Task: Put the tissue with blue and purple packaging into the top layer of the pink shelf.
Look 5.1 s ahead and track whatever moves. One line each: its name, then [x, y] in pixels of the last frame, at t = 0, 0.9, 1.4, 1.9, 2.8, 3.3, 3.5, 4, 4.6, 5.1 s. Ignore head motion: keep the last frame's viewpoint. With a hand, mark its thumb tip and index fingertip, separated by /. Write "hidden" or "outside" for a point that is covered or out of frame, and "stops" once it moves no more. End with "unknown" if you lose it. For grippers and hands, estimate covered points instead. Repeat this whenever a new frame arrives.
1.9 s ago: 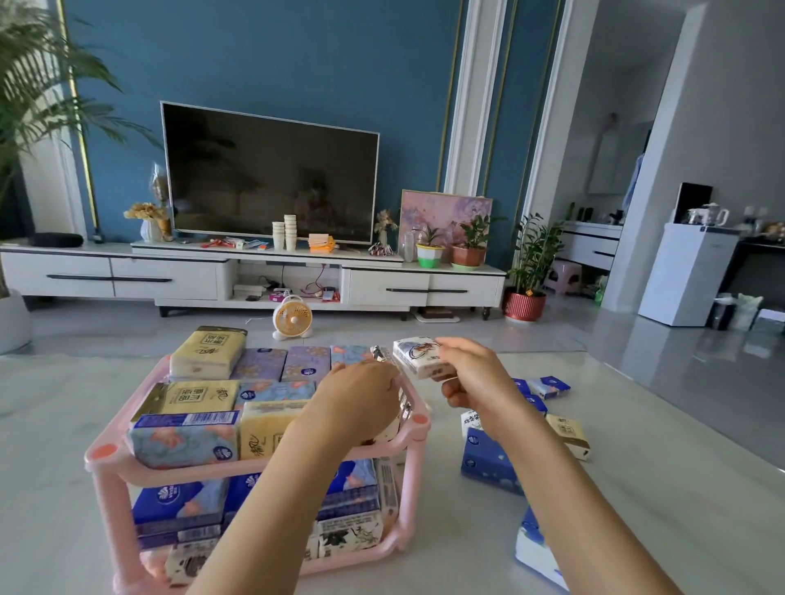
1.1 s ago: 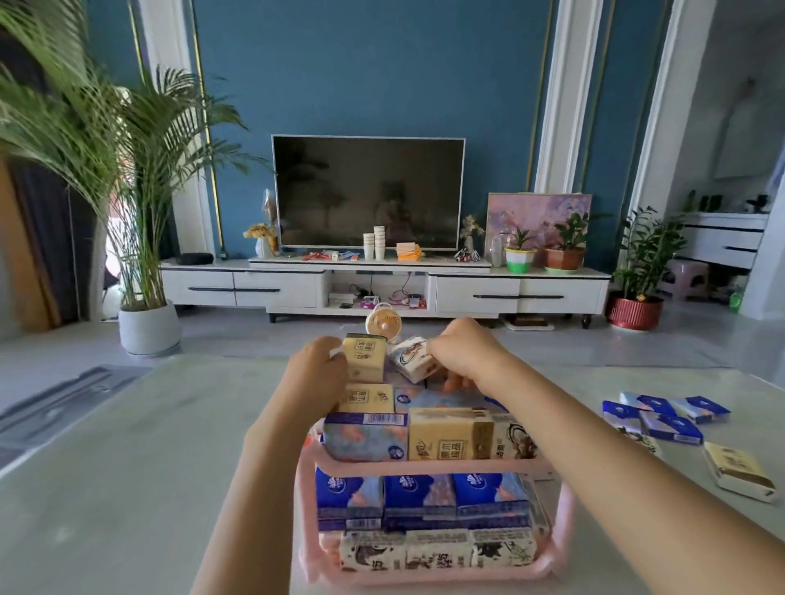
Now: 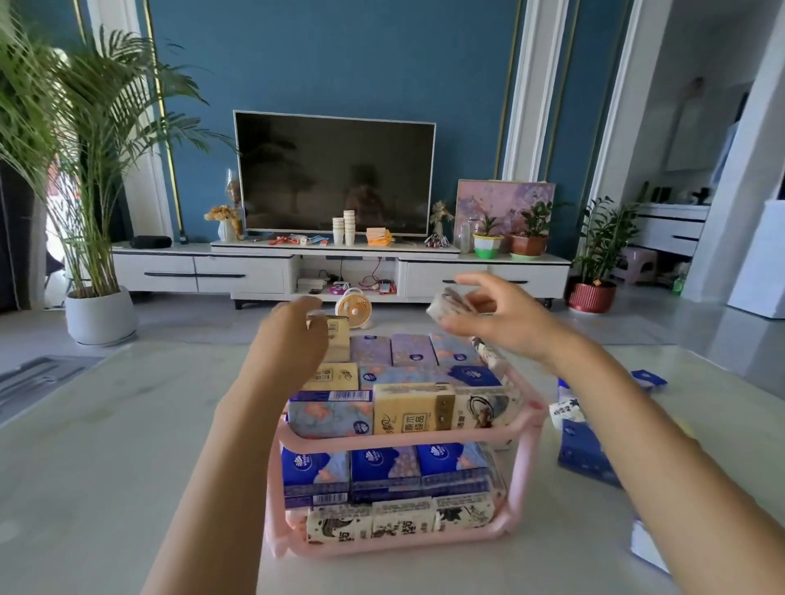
white illustrated tissue pack: [451, 310] [572, 496] stops
yellow tissue pack: [670, 429] [661, 421] [538, 310] [368, 339] stops
blue and purple tissue pack: [577, 388] [577, 388] [577, 388] [577, 388] [577, 388] [577, 388] [577, 388] [589, 387] [603, 387] [629, 292]
blue and purple tissue pack: [622, 399] [622, 399] [622, 399] [622, 399] [622, 399] [622, 399] [622, 399] [622, 399] [629, 407] [655, 346]
left hand: [317, 308]/[322, 291] [498, 294]/[507, 283] [333, 270]/[342, 256] [318, 329]/[314, 315] [305, 312]/[297, 304] [644, 340]/[661, 323] [651, 455]/[672, 442] [599, 393]/[578, 376] [607, 395]/[590, 389] [618, 274]/[616, 271]
right hand: [439, 317]/[448, 279] [640, 421]/[664, 416] [520, 328]/[525, 290] [356, 330]/[370, 349] [383, 307]/[382, 292] [678, 401]/[664, 403] [703, 460]/[694, 458] [610, 405]/[640, 373] [614, 412]/[631, 394] [651, 332]/[653, 309]

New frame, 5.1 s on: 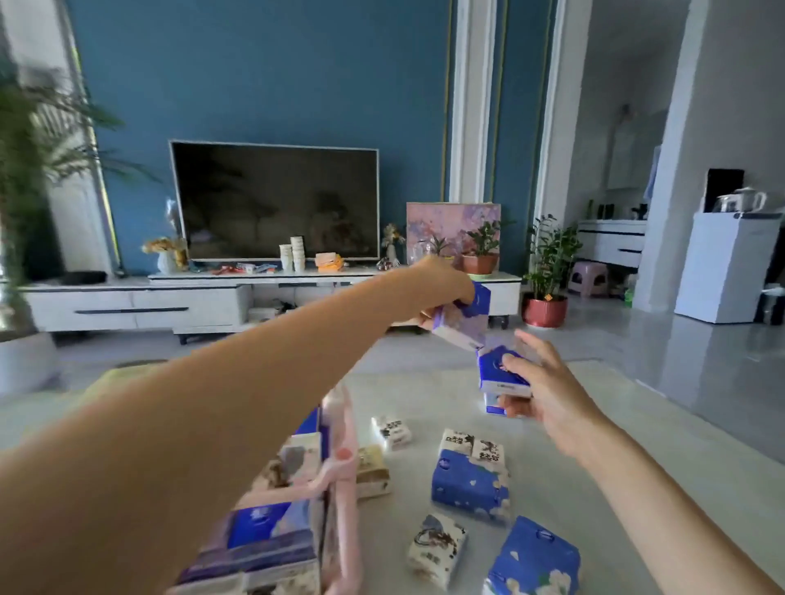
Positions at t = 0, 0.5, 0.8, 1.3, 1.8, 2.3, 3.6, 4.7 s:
blue and purple tissue pack: [462, 315] [163, 317] [174, 329] [251, 325] [299, 376] stops
blue and purple tissue pack: [504, 372] [260, 371] [242, 389] [245, 382] stops
blue and purple tissue pack: [508, 403] [508, 403] [508, 403] [508, 403] [508, 403] [508, 403] [518, 413] [74, 401]
blue and purple tissue pack: [555, 402] [555, 402] [555, 402] [555, 402] [555, 402] [555, 402] [551, 402] [143, 394]
left hand: [462, 296]/[459, 293] [170, 301]/[168, 289] [174, 317]/[172, 308] [240, 296]/[243, 320] [164, 334]/[168, 352] [239, 312]/[250, 315] [531, 421]/[511, 409] [59, 432]/[104, 364]
right hand: [502, 356]/[508, 331] [245, 349]/[268, 333] [241, 351]/[253, 369] [233, 347]/[241, 306] [284, 395]/[297, 351] [408, 340]/[414, 339] [545, 406]/[559, 390] [78, 378]/[166, 381]

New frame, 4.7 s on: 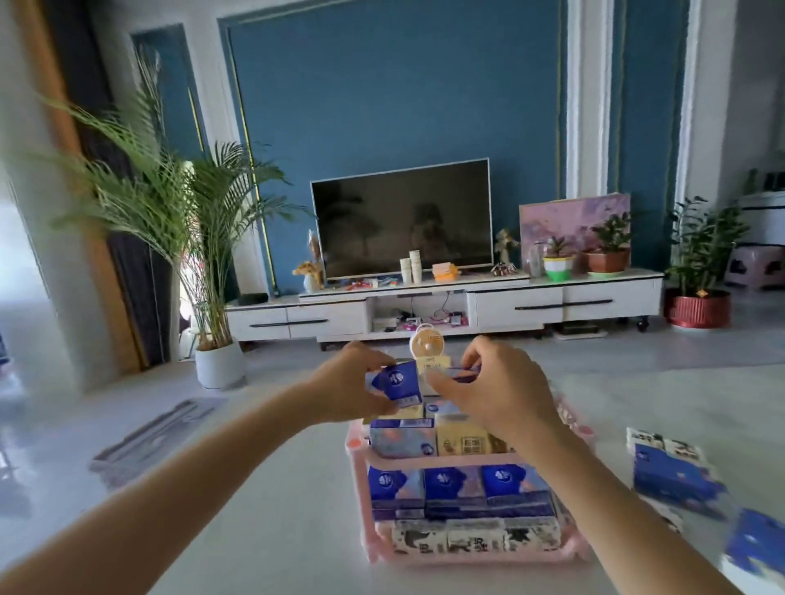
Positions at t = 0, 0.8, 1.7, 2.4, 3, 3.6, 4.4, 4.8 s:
white illustrated tissue pack: [662, 515] [662, 515] [662, 515] [662, 515] [662, 515] [733, 466] [533, 391] [522, 384]
blue and purple tissue pack: [395, 383] [388, 400] [393, 405] stops
blue and purple tissue pack: [449, 378] [441, 396] [447, 399] stops
yellow tissue pack: hidden hidden hidden [595, 461] [566, 450] [693, 457] [443, 327] [441, 340]
left hand: [399, 401]/[403, 359] [367, 386]/[364, 374] [369, 392]/[366, 380] [662, 550]/[678, 521] [601, 466]/[575, 452] [708, 469]/[644, 422] [457, 338]/[430, 306] [453, 353]/[429, 317]
right hand: [421, 366]/[461, 370] [451, 389]/[450, 392] [473, 368]/[473, 380] [693, 458]/[681, 459] [640, 475]/[624, 473] [721, 483]/[687, 443] [508, 382]/[543, 375] [497, 374]/[534, 361]

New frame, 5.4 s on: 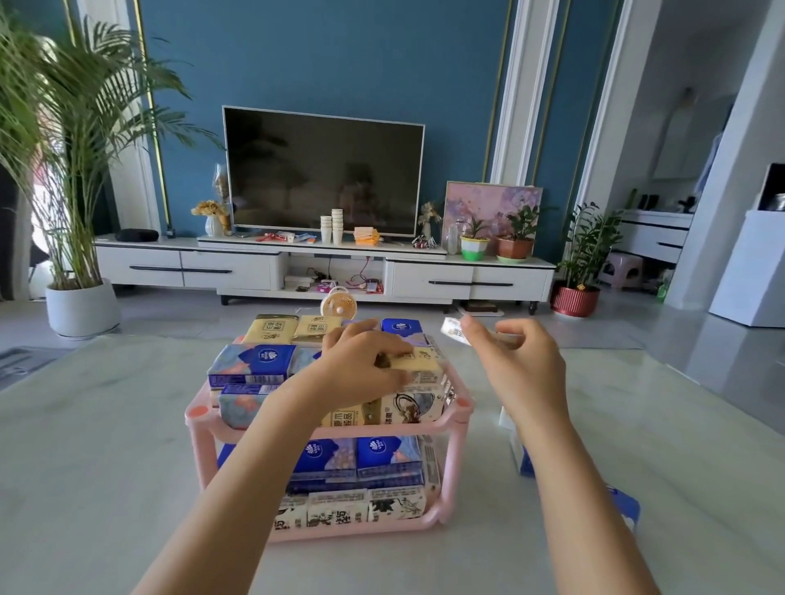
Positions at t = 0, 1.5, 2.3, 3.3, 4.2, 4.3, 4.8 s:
white illustrated tissue pack: [472, 331] [266, 338] [250, 328] [303, 329] [423, 316] [429, 327] [458, 342]
left hand: [408, 371]/[419, 339] [204, 288]/[251, 331] [193, 280]/[243, 331] [200, 279]/[206, 330] [227, 331]/[220, 349] [232, 335]/[225, 352] [236, 331]/[228, 348]
right hand: [473, 314]/[497, 318] [220, 337]/[275, 323] [253, 332]/[258, 306] [316, 330]/[324, 309] [432, 311]/[438, 309] [436, 323]/[441, 325] [467, 328]/[463, 348]

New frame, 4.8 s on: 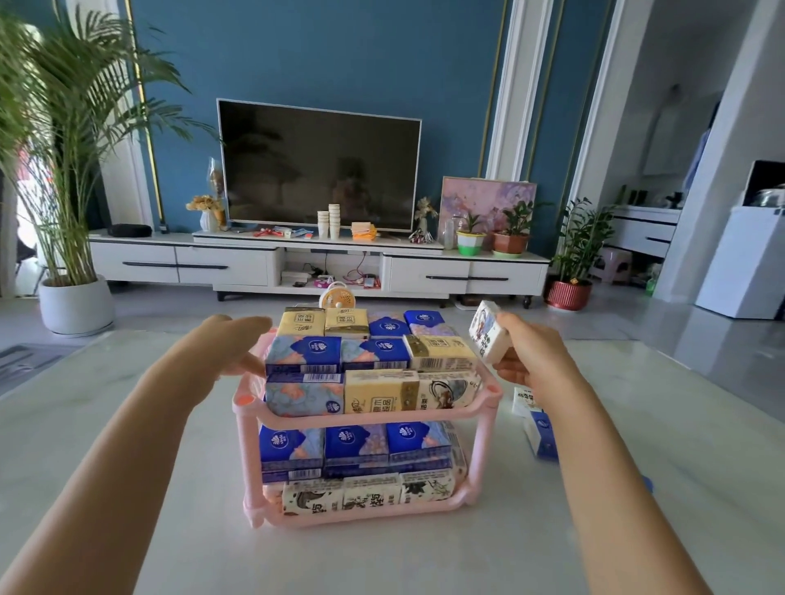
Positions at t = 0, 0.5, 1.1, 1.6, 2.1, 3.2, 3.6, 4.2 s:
white illustrated tissue pack: [489, 331] [424, 314] [370, 313] [300, 301] [306, 312] stops
white tissue pack with black print: [512, 399] [512, 399] [512, 399] [512, 399] [512, 399] [525, 411] [567, 359] [353, 284]
white tissue pack with black print: [548, 406] [548, 406] [548, 406] [548, 406] [548, 406] [553, 410] [602, 365] [419, 302]
left hand: [275, 323]/[263, 340] [273, 320]/[266, 337] [272, 307]/[279, 321] [275, 310]/[293, 331] [373, 253]/[386, 267] [548, 396]/[530, 391] [569, 364]/[573, 371] [357, 263]/[355, 263]
right hand: [494, 318]/[489, 338] [425, 313]/[429, 300] [365, 313]/[371, 293] [292, 271]/[313, 322] [502, 284]/[490, 290] [556, 419]/[546, 406] [597, 389]/[592, 352] [408, 319]/[409, 278]

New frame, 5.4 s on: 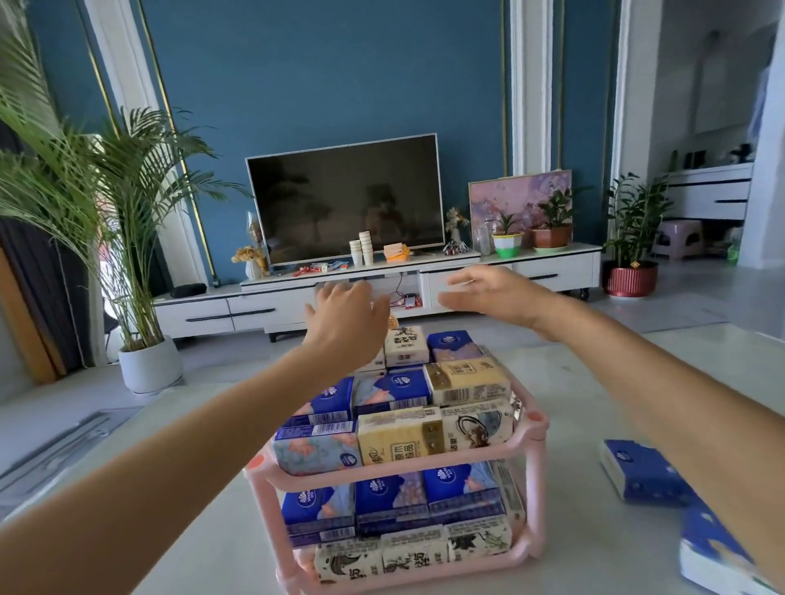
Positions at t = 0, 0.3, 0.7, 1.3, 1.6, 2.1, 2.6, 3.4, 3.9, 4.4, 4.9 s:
white tissue pack with black print: [521, 403] [521, 403] [511, 398] [594, 370] [629, 312] [452, 335] [448, 341] stops
large blue floral tissue pack: [646, 472] [646, 472] [646, 472] [646, 472] [646, 472] [646, 472] [646, 472] hidden hidden [647, 473] [676, 407]
large blue floral tissue pack: [721, 552] [721, 552] [721, 552] [721, 552] [721, 552] [721, 552] [721, 552] [721, 552] [721, 552] [765, 567] outside
left hand: [382, 288]/[374, 297] [725, 475]/[727, 448] [550, 395]/[524, 378] [604, 373]/[573, 363] [647, 272]/[618, 288] [311, 290]/[278, 307] [308, 333]/[305, 350] [322, 337]/[302, 340] [663, 430]/[671, 430] outside/[727, 563] outside/[668, 579]
right hand: [432, 299]/[439, 283] [578, 356]/[569, 348] [645, 415]/[629, 408] [680, 405]/[666, 392] [629, 317]/[613, 254] [438, 337]/[445, 303] [445, 325]/[439, 316] [366, 313]/[380, 332] [665, 441]/[647, 419] [634, 496]/[630, 451] [670, 410]/[674, 377]

